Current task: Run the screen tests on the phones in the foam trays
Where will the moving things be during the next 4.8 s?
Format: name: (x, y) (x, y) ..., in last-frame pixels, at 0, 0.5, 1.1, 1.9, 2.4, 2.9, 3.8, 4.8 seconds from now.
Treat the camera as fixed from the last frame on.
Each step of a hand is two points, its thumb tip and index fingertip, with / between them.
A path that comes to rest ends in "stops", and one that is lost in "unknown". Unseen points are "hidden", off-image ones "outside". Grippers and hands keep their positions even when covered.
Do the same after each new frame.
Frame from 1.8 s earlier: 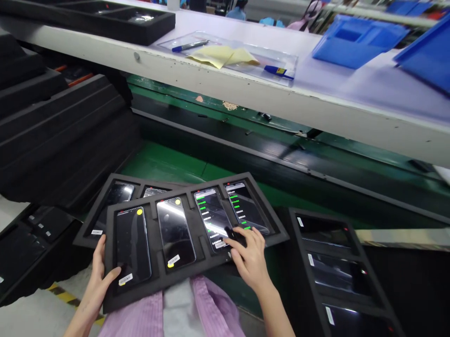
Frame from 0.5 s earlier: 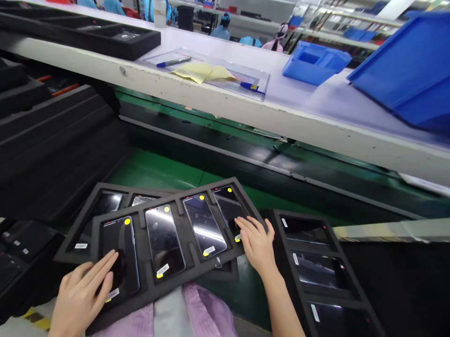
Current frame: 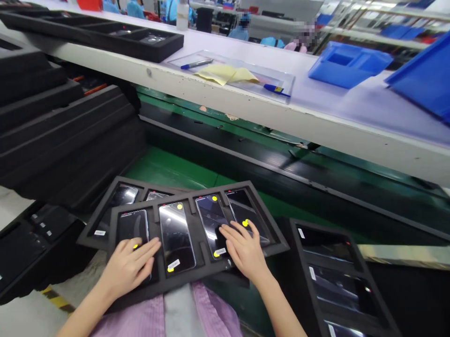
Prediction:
left hand: (147, 254)/(159, 245) (148, 255)/(159, 246) (133, 208)/(146, 207) (104, 253)/(105, 238) (119, 262)/(109, 241) (113, 256)/(107, 239) (122, 271)/(106, 246) (119, 267)/(108, 246)
right hand: (230, 239)/(219, 230) (231, 239)/(222, 233) (252, 217)/(243, 211) (194, 256)/(185, 247) (185, 258)/(177, 251) (226, 250)/(218, 239) (256, 254)/(250, 243) (185, 270)/(178, 255)

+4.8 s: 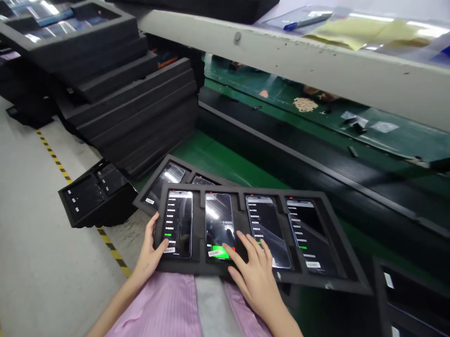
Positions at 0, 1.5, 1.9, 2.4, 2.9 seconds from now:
left hand: (167, 236)/(158, 215) (167, 238)/(153, 213) (166, 238)/(153, 213) (167, 239)/(156, 215) (154, 231)/(150, 218)
right hand: (230, 263)/(223, 246) (328, 288)/(323, 269) (325, 288)/(319, 269) (253, 269)/(247, 254) (264, 270)/(254, 254)

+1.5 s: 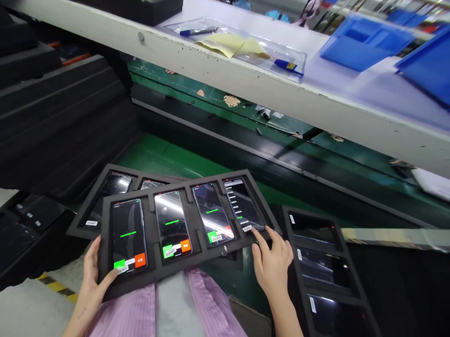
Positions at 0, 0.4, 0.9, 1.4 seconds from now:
left hand: (116, 259)/(96, 237) (114, 259)/(96, 236) (115, 260)/(100, 237) (95, 258)/(93, 243)
right hand: (255, 244)/(252, 231) (253, 245)/(249, 232) (201, 254)/(196, 242) (209, 251)/(200, 240)

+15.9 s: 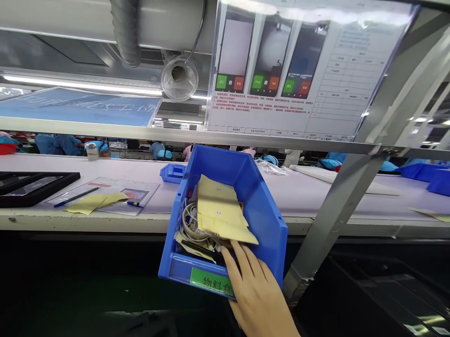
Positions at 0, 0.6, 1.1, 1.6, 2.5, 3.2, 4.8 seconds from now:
large blue bin with green label: (225, 220) (226, 222) hidden hidden (220, 229) (219, 229) hidden
bunch of yellow paper sheets: (221, 213) (221, 213) (221, 213) (221, 213) (223, 174) (216, 182) (273, 301)

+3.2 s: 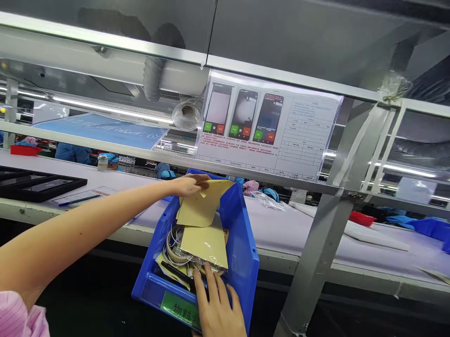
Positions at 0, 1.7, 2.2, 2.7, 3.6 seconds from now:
bunch of yellow paper sheets: (202, 201) (221, 300) (217, 287) (221, 235) (217, 226)
left hand: (208, 187)/(209, 187) (209, 287)/(211, 267) (204, 310)/(218, 301) (204, 218)/(217, 215) (201, 231)/(203, 228)

